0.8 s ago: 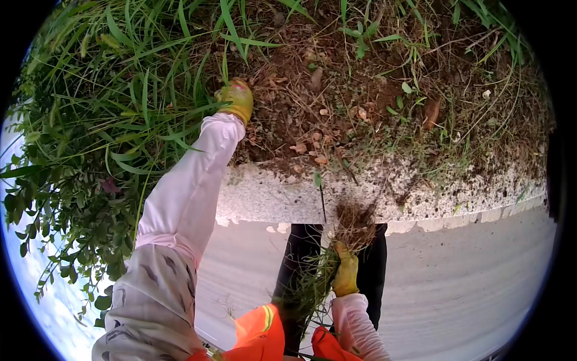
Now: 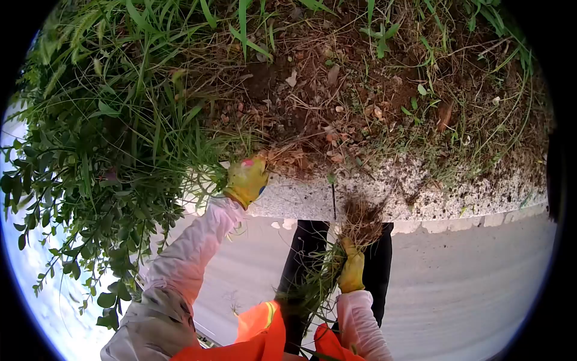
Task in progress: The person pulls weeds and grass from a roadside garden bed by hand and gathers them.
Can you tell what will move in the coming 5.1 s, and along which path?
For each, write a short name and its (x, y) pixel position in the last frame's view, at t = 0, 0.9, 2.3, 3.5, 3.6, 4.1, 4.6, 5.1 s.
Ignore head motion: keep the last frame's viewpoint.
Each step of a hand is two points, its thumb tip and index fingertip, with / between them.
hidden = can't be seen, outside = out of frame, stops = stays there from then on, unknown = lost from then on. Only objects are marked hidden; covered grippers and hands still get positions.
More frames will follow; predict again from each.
large bundle of weeds with soil-covered roots: (341, 250) (336, 247) (332, 245) stops
tuft of green grass with dry roots: (233, 164) (222, 109) (213, 119) (209, 86) (212, 92) (193, 133) (196, 161) (221, 168)
left hand: (264, 172)/(263, 154) (228, 113)/(229, 97) (222, 115)/(220, 108) (220, 85)/(215, 84) (226, 94)/(220, 92) (200, 136)/(205, 118) (212, 160)/(207, 145) (236, 173)/(235, 163)

